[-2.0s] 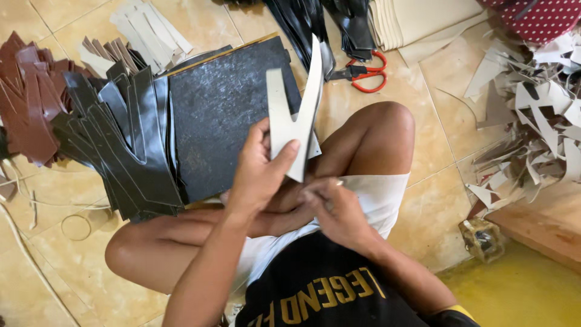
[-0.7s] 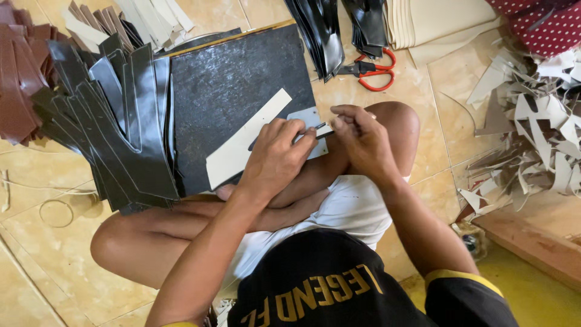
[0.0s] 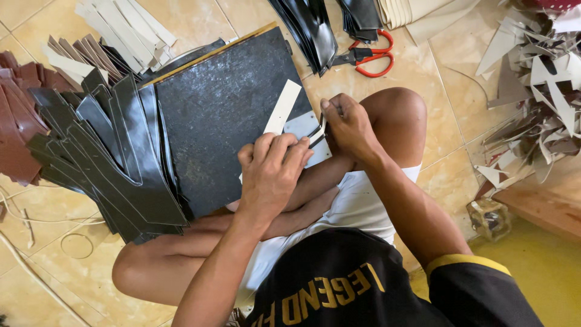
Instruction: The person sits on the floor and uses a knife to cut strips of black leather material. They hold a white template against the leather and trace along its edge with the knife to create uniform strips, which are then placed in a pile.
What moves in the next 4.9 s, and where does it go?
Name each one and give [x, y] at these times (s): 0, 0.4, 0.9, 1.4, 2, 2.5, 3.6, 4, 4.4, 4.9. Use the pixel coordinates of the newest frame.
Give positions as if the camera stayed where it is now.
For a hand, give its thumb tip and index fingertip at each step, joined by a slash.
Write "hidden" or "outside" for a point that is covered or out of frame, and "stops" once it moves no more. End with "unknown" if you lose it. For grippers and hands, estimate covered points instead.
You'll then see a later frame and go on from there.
Y-shaped black leather piece with white backing: [272, 136] [279, 130] [286, 152] [297, 147] [297, 145] [301, 143] [313, 145] [317, 157] [328, 148] [318, 126]
left hand: [312, 156]/[307, 141] [316, 156]/[312, 145] [310, 162]/[310, 154] [314, 163]/[312, 147] [304, 165]/[308, 148] [311, 165]/[316, 152] [315, 159]/[301, 131] [307, 153]/[303, 133] [314, 156]/[310, 137] [314, 158]/[307, 148]
right hand: [326, 103]/[330, 112] [320, 99]/[329, 108] [358, 91]/[348, 105] [372, 118]/[365, 115] [324, 133]/[321, 134] [329, 125]/[326, 134] [323, 144]/[317, 128] [339, 155]/[314, 144] [329, 133]/[328, 118] [323, 153]/[313, 139]

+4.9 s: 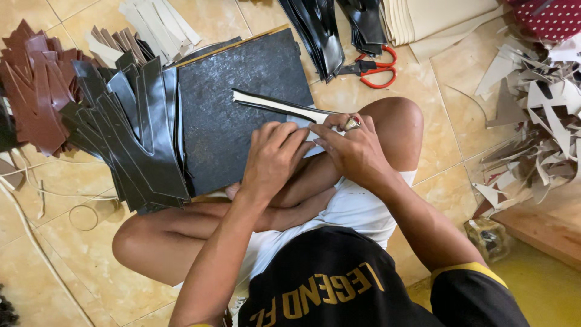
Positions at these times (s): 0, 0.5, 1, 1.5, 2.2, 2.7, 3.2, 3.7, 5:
Y-shaped black leather piece with white backing: [318, 116] [328, 124] [333, 107] [332, 96] [341, 84] [315, 132] [223, 148] [229, 153] [315, 153]
left hand: [311, 145]/[306, 134] [312, 150]/[309, 144] [323, 141]/[316, 138] [321, 144]/[316, 139] [329, 145]/[327, 133] [297, 142]/[254, 83] [279, 141]/[276, 120] [299, 139]/[302, 129] [315, 137]/[311, 129]
right hand: [321, 143]/[312, 129] [341, 147]/[333, 132] [326, 116]/[322, 117] [326, 109]/[326, 117] [334, 90]/[330, 94] [324, 151]/[326, 132] [312, 125]/[311, 115] [321, 133]/[313, 124] [323, 95]/[328, 109]

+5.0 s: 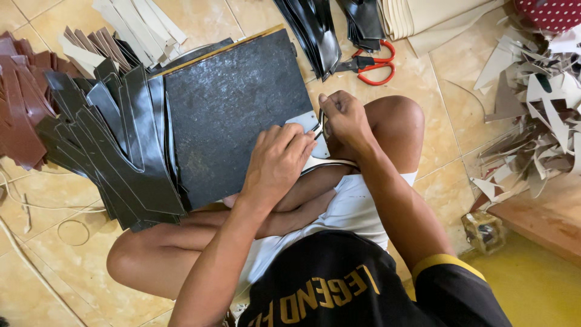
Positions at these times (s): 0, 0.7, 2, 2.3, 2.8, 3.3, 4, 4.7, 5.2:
Y-shaped black leather piece with white backing: [314, 161] [323, 143] [325, 146] [316, 114] outside outside outside hidden hidden
Y-shaped black leather piece with white backing: [145, 178] [145, 178] [145, 178] [145, 178] [139, 149] [133, 144] [291, 154] [305, 158] [316, 153]
left hand: [315, 146]/[311, 138] [316, 145]/[313, 139] [331, 146]/[329, 125] [314, 139]/[299, 100] [169, 155]/[98, 143] [153, 169]/[75, 142] [288, 155]/[278, 131] [295, 152]/[300, 145] [310, 151]/[308, 139]
right hand: [321, 96]/[325, 110] [314, 90]/[324, 94] [376, 98]/[367, 74] [334, 123]/[338, 109] [334, 90]/[341, 78] [353, 123]/[351, 109] [304, 138]/[301, 119] [335, 144]/[316, 132] [323, 112]/[325, 117]

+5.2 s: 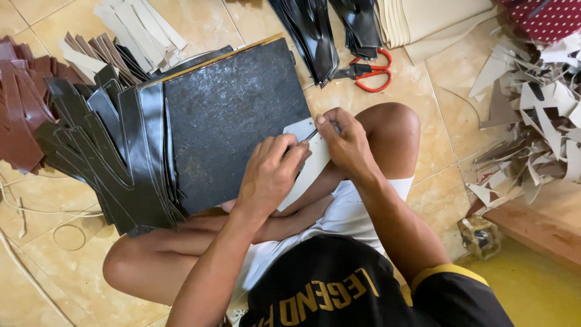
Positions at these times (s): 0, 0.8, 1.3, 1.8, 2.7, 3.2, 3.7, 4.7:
Y-shaped black leather piece with white backing: [314, 159] [325, 131] [322, 130] [327, 133] [252, 177] [226, 182] [224, 176] [261, 163]
left hand: [307, 157]/[306, 146] [309, 153]/[305, 147] [314, 147]/[308, 143] [320, 153]/[323, 139] [251, 172]/[241, 136] [298, 156]/[298, 142] [298, 161]/[299, 151] [313, 154]/[310, 148]
right hand: [320, 119]/[323, 124] [312, 107]/[318, 110] [309, 108]/[316, 111] [320, 97]/[326, 98] [330, 166]/[329, 158] [313, 147]/[314, 141] [323, 154]/[308, 143] [322, 117]/[322, 128]

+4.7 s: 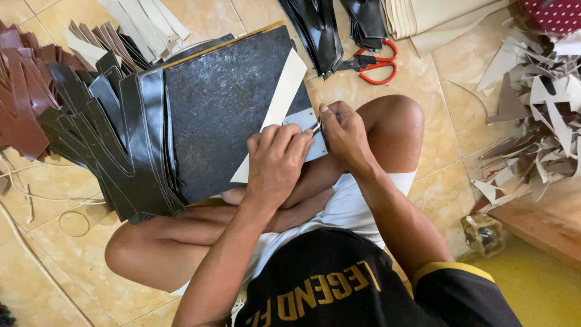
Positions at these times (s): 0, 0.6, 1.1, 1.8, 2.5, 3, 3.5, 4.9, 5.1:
Y-shaped black leather piece with white backing: [259, 150] [292, 124] [303, 120] [304, 138] [311, 146] [323, 133] [323, 130] [333, 97] [330, 89]
left hand: [312, 143]/[309, 137] [319, 146]/[318, 136] [323, 141]/[326, 128] [305, 157]/[299, 134] [303, 140]/[301, 121] [304, 152]/[300, 143] [303, 152]/[304, 149] [315, 155]/[311, 148] [308, 146]/[302, 144]
right hand: [324, 108]/[324, 118] [320, 100]/[323, 113] [333, 86]/[328, 98] [316, 141]/[317, 121] [324, 144]/[335, 116] [317, 149]/[307, 133] [333, 150]/[338, 133] [313, 103]/[312, 111] [310, 93]/[308, 101]

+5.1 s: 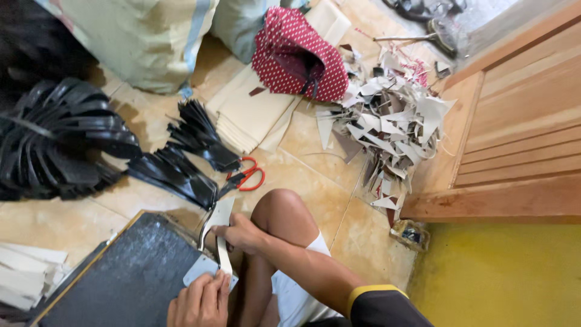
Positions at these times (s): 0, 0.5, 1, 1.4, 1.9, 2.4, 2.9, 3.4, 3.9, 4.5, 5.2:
Y-shaped black leather piece with white backing: [220, 218] [232, 164] [190, 300] outside outside outside outside [241, 288] [248, 264] [246, 234] [248, 223]
left hand: [225, 275]/[219, 278] [216, 266]/[208, 257] [166, 280]/[129, 270] [197, 300]/[183, 289] [218, 282]/[210, 274] [222, 273]/[215, 271] [222, 279]/[213, 274] [224, 275]/[215, 274] [228, 272]/[219, 278] [230, 270]/[224, 281] [289, 274]/[251, 275]
right hand: [212, 229]/[215, 234] [226, 172]/[223, 172] [224, 282]/[215, 258] [222, 262]/[219, 255] [235, 257]/[217, 261] [221, 245]/[226, 249] [223, 232]/[230, 236] [223, 223]/[233, 229] [228, 220]/[239, 221] [238, 211]/[242, 200] [302, 182]/[302, 178]

